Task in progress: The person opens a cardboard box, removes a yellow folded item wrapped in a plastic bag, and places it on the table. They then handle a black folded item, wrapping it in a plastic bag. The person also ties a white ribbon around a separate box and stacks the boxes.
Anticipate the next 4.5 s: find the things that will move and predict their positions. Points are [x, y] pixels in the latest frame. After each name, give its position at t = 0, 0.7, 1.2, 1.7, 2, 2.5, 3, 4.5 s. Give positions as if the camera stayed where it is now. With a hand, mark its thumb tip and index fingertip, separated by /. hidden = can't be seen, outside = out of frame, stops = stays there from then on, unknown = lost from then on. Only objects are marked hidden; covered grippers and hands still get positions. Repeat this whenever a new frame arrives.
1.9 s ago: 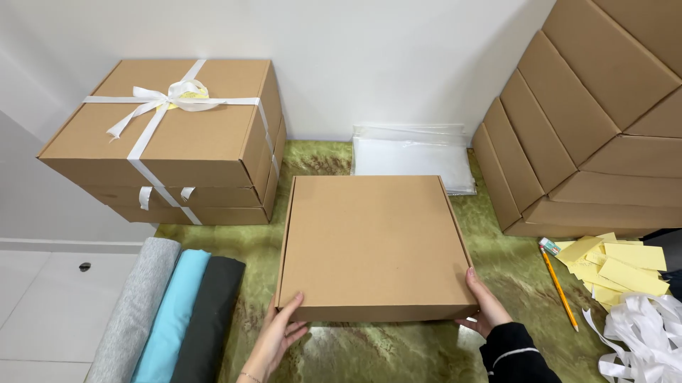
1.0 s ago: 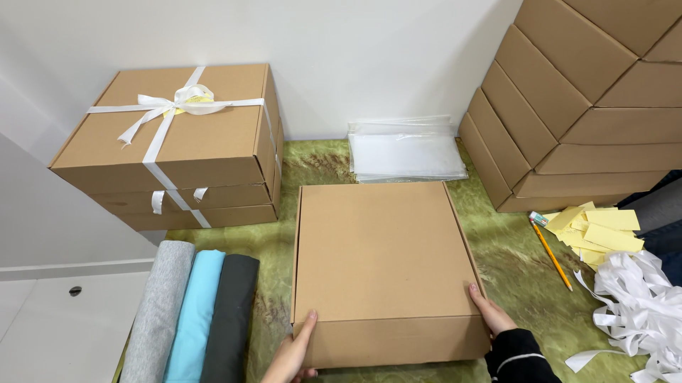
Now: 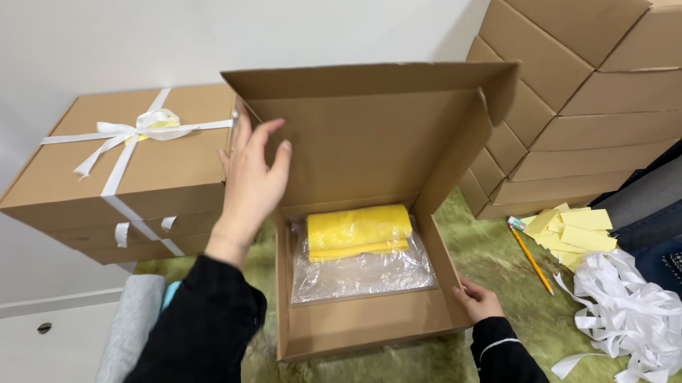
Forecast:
plain cardboard box: [365, 218] [351, 194] [353, 206] [362, 245] [377, 289] [371, 301] [370, 296] [367, 245]
folded yellow cloth: [359, 232] [357, 228] [409, 259] [576, 329] [549, 348] [544, 344] stops
clear plastic zip bag: [361, 264] [353, 251] [406, 286] [570, 362] [539, 377] outside stops
left hand: [281, 145]/[282, 126] [269, 157]/[257, 138] [267, 179]/[259, 160] [233, 226]/[264, 209] [235, 289]/[263, 271] [264, 344]/[289, 343] [282, 349]/[279, 346] [219, 207]/[219, 179]
right hand: [454, 288]/[456, 277] [391, 242]/[420, 249] [472, 273]/[456, 277] [599, 360]/[592, 355] outside [489, 297]/[482, 299] [469, 327]/[472, 323] [519, 177]/[512, 184]

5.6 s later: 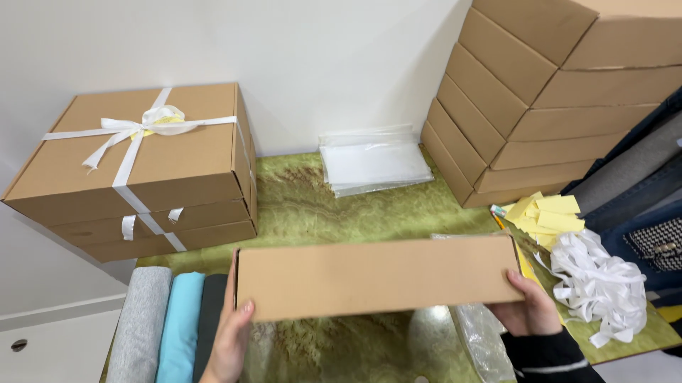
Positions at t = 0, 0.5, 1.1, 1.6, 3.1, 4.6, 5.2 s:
plain cardboard box: [375, 277] [363, 257] [414, 88] outside hidden hidden hidden
folded yellow cloth: [526, 266] [526, 266] [526, 266] [526, 266] [526, 266] [423, 301] [328, 305]
clear plastic zip bag: [482, 335] [482, 335] [482, 335] [482, 335] [482, 335] [446, 301] [367, 295]
left hand: [251, 304]/[242, 258] [279, 288]/[278, 286] [297, 199]/[293, 175] outside [493, 188]/[469, 182] [377, 307]/[384, 320] [302, 295]/[283, 279]
right hand: [511, 274]/[488, 254] [452, 272]/[448, 279] [584, 155]/[559, 147] outside [567, 207]/[571, 191] [485, 339]/[508, 340] [481, 318]/[487, 319]

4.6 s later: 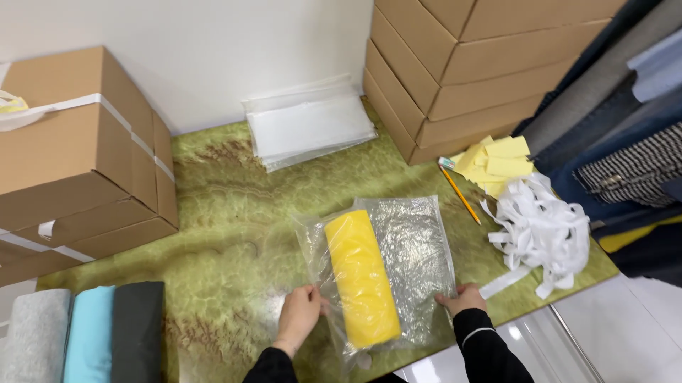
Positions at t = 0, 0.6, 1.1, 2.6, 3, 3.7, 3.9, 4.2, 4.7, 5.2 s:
folded yellow cloth: [361, 278] [265, 294] [263, 297] [271, 254] [266, 295] [262, 296] [271, 294] [269, 293] [360, 280] [538, 277]
clear plastic zip bag: [382, 277] [308, 276] [303, 277] [335, 270] [303, 278] [301, 274] [311, 271] [309, 275] [325, 294] [301, 287]
left hand: [315, 289]/[324, 302] [230, 292]/[208, 276] [417, 308]/[430, 296] [379, 186]/[352, 180] [397, 251]/[387, 259] [342, 259]/[339, 254] [243, 301]/[237, 287] [239, 318]/[234, 302] [267, 313]/[237, 302] [292, 286]/[260, 274]
right hand: [436, 296]/[458, 293] [433, 275]/[439, 275] [419, 320]/[430, 318] [425, 321]/[443, 317] [424, 342]/[422, 331] [319, 271]/[314, 267] [288, 284]/[289, 284] [264, 302]/[270, 294] [360, 271]/[366, 262] [493, 285]/[478, 276]

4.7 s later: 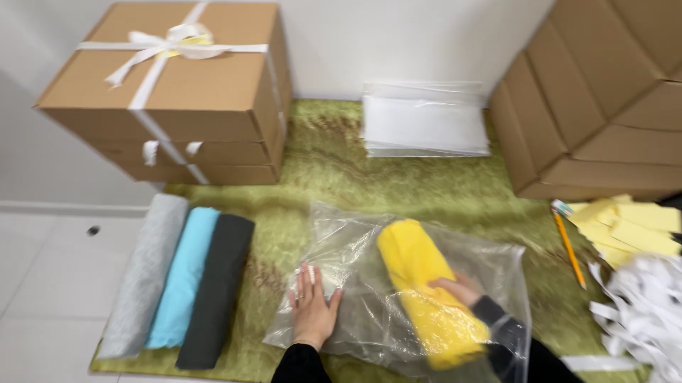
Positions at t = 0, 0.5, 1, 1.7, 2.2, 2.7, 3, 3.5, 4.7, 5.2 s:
folded yellow cloth: [430, 293] [664, 378] [352, 295] [194, 286] stops
clear plastic zip bag: [405, 293] [391, 277] [287, 285] [287, 285] [287, 285] [287, 285] [287, 285] [413, 298] [377, 286] [402, 279]
left hand: [339, 286]/[313, 265] [373, 272]/[345, 249] [363, 298]/[333, 278] [190, 298]/[153, 280] [224, 331]/[214, 283] [299, 313]/[283, 288] [272, 321]/[264, 323] [284, 334]/[291, 347] [299, 347]/[286, 336] [373, 235]/[367, 212]
right hand: [432, 284]/[437, 277] [589, 361]/[569, 343] [428, 258]/[422, 233] [193, 239]/[217, 230] [216, 245]/[228, 236] [348, 278]/[348, 264] [523, 369]/[536, 374] [508, 340]/[523, 345] [333, 203]/[330, 186] [425, 243]/[426, 217]

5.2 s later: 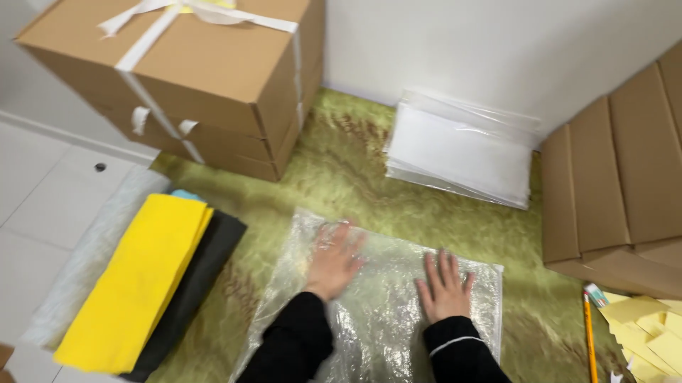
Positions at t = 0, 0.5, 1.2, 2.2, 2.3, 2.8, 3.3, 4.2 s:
clear plastic zip bag: [382, 314] [372, 316] [365, 296] [378, 302] [379, 297] [388, 286] [392, 296] [394, 350]
left hand: [362, 258]/[363, 231] [356, 255]/[354, 222] [501, 267]/[498, 268] [491, 230]/[486, 223] [465, 243]/[461, 219] [278, 359]/[295, 327] [295, 361]/[316, 330] [318, 338]/[324, 333]
right hand: [417, 282]/[428, 253] [478, 301]/[507, 295] [499, 271]/[497, 271] outside outside [512, 321]/[527, 309] outside/[327, 372] outside

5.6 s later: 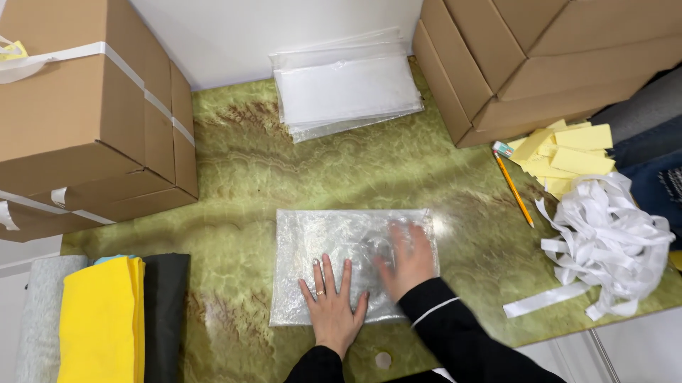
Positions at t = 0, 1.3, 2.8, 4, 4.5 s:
clear plastic zip bag: [354, 266] [356, 264] [341, 90] [341, 90] hidden
cardboard box with white ribbon bow: [59, 96] [59, 96] [59, 96] [47, 127] [324, 193]
left hand: [365, 293]/[347, 259] [291, 266]/[283, 275] [252, 169]/[247, 161] outside [162, 241]/[179, 226]
right hand: [378, 258]/[398, 223] [421, 254]/[436, 252] [363, 114]/[360, 109] [146, 112]/[164, 113] [491, 271]/[488, 251]

